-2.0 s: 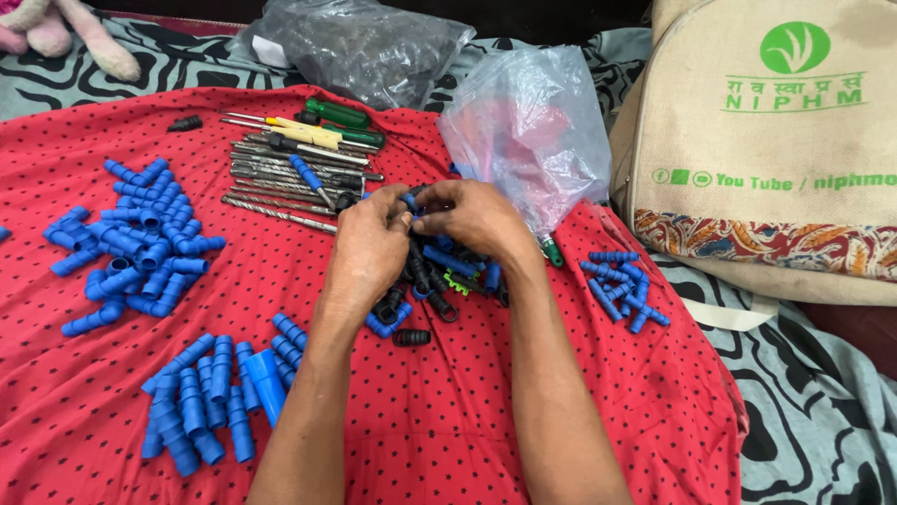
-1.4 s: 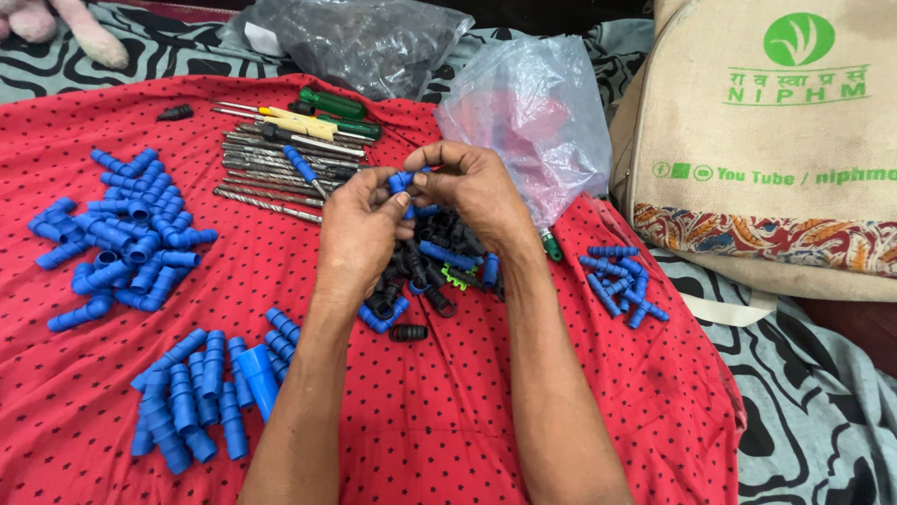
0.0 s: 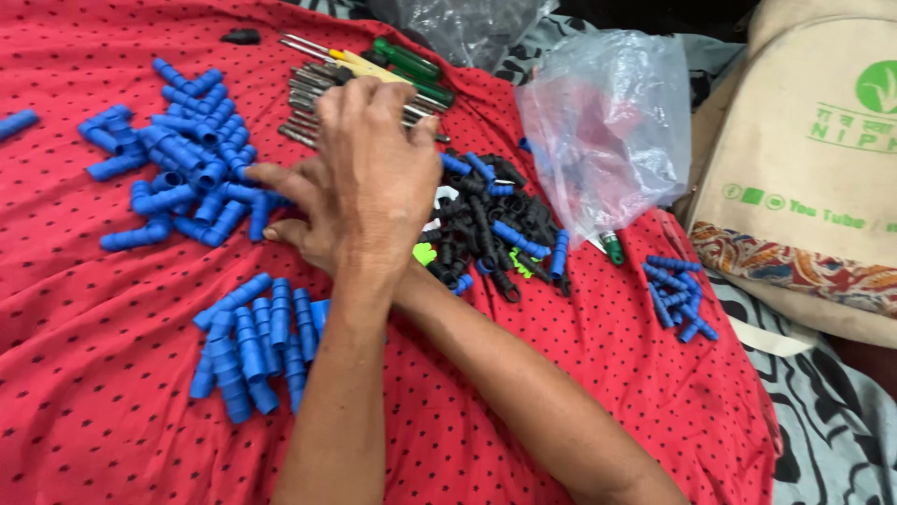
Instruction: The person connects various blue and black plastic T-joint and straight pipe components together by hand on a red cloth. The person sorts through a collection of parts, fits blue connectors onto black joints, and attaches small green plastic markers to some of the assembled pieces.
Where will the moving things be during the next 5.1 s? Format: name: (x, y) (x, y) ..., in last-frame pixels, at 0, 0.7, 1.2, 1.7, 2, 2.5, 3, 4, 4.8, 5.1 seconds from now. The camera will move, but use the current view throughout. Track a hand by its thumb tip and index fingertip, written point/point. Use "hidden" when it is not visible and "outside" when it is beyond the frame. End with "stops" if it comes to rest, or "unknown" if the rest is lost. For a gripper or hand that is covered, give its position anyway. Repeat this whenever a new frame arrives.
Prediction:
blue elbow connector: hidden hidden (464, 169) (480, 159) (418, 110) (400, 104) (409, 129) (216, 105) (213, 109) hidden
left hand: (433, 119)/(408, 90) (431, 112)/(423, 94) (448, 176)/(455, 133) (471, 160)/(468, 150) (403, 101)/(407, 82) (382, 88)/(392, 69) (397, 110)/(410, 106) (225, 111)/(198, 79) (239, 111)/(200, 83) (250, 105)/(210, 79)
right hand: (269, 236)/(259, 173) (411, 154)/(407, 137) (485, 174)/(484, 147) (506, 156)/(496, 135) (422, 211)/(405, 204) (378, 314)/(374, 297) (443, 181)/(433, 159) (248, 188)/(220, 122) (260, 192)/(262, 187) (326, 210)/(339, 216)

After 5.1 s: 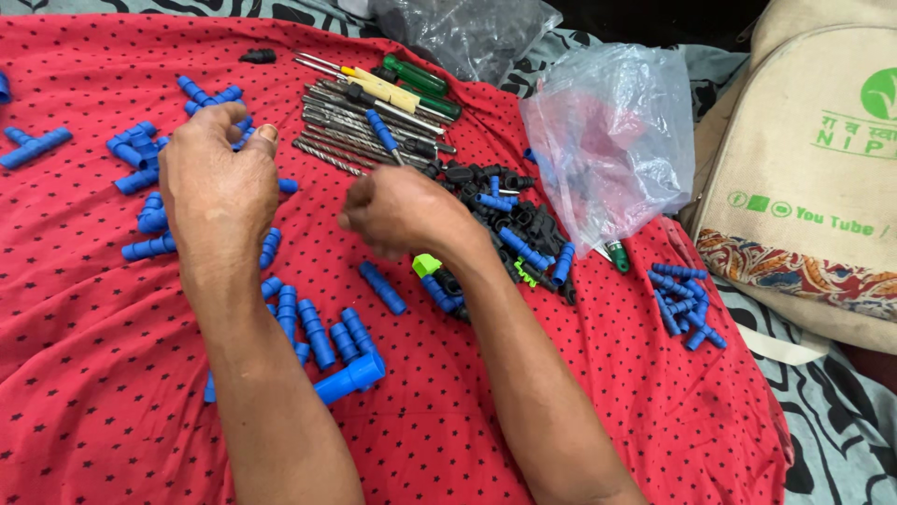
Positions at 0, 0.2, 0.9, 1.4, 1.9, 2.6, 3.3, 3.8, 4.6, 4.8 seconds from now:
blue straight barbed connector: (381, 288) (393, 301) (368, 309) stops
blue elbow connector: (442, 296) (442, 296) (442, 296) (437, 289) (436, 289) (453, 223) (377, 194) (278, 197) (283, 201) (285, 202)
left hand: (269, 120)/(233, 96) (314, 157)/(312, 176) (369, 189)/(334, 167) (442, 221)/(424, 197) (427, 226)/(427, 206) (450, 205)/(440, 196) (375, 196)/(370, 176) (249, 163)/(244, 141) (301, 158)/(280, 159) (329, 162)/(316, 167)
right hand: (338, 217)/(350, 224) (361, 274)/(374, 278) (524, 188)/(521, 179) (445, 316)/(439, 277) (449, 269)/(435, 264) (460, 248)/(451, 215) (397, 211)/(387, 190) (301, 244)/(283, 176) (319, 252)/(284, 236) (356, 229)/(324, 210)

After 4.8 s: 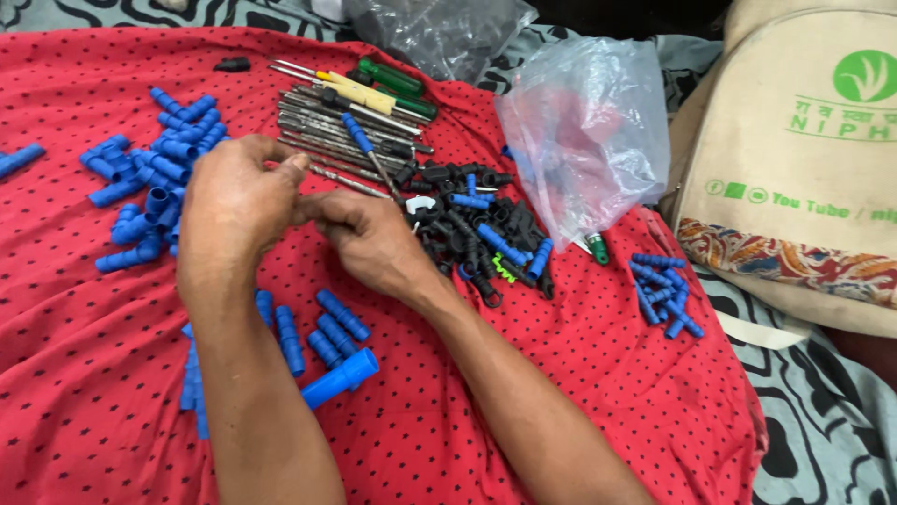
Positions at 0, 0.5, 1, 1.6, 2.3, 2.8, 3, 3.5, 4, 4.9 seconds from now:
small blue T-joint: (471, 201) (471, 201) (513, 165) (501, 174) (393, 292) (504, 231) (648, 231) (668, 245) stops
left hand: (297, 165)/(286, 171) (431, 189)/(421, 188) (441, 186)/(437, 180) (470, 195)/(467, 180) (405, 177)/(407, 167) (508, 200)/(513, 183) (615, 277)/(632, 235) (568, 288)/(599, 265) (503, 186)/(508, 167) (533, 218)/(539, 205)
right hand: (330, 231)/(297, 214) (498, 181)/(487, 166) (512, 169)/(501, 153) (505, 169)/(495, 151) (394, 296)/(374, 283) (500, 243)/(490, 216) (651, 253)/(644, 225) (676, 264)/(675, 257) (551, 239)/(542, 230) (560, 238)/(549, 243)

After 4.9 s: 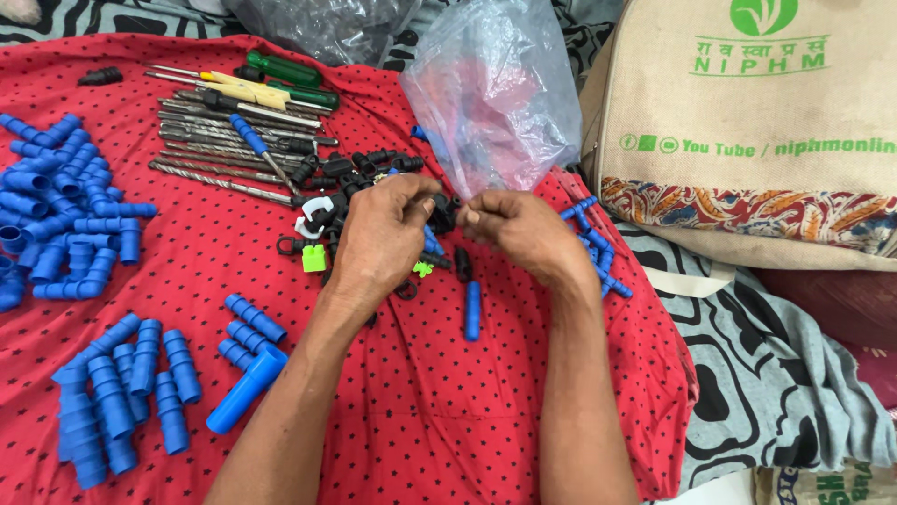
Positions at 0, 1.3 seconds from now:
smooth blue tube: (472, 310) (263, 334)
left hand: (428, 202)/(435, 187) (282, 126)/(299, 109)
right hand: (469, 218)/(460, 224) (269, 361)/(253, 306)

